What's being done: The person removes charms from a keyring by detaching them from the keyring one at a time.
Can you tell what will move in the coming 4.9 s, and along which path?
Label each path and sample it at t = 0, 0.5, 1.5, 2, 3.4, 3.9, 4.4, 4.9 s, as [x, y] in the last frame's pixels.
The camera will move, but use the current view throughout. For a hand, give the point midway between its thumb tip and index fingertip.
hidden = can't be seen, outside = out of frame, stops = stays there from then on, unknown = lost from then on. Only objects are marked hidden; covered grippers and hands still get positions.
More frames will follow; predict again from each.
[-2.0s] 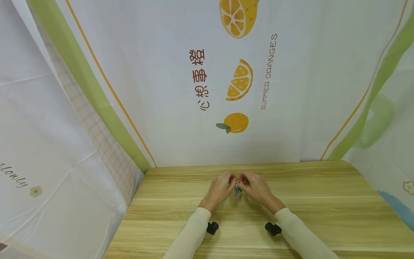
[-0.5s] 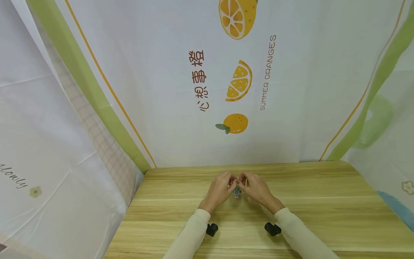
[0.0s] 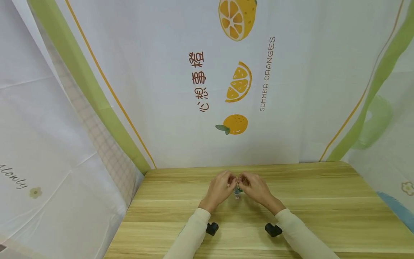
green charm: [240, 190] [240, 188] [249, 183] [257, 180] [271, 176] [277, 178] [282, 178] [286, 178]
right hand: [235, 183] [237, 180] [248, 174] [256, 171] [272, 168] [277, 170] [284, 170] [291, 171]

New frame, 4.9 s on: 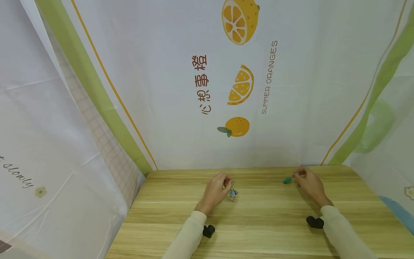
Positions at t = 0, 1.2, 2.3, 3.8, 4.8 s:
right hand: [293, 174] [304, 182] [270, 178] [232, 185] [234, 182]

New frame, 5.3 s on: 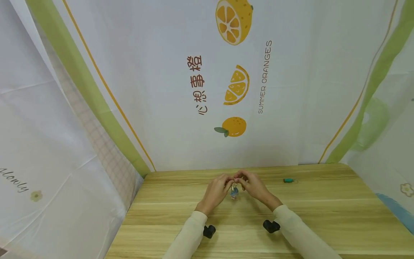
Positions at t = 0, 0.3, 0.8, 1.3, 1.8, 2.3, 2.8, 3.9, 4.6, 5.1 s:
right hand: [232, 180] [231, 182] [232, 181] [232, 181] [234, 182] [234, 184] stops

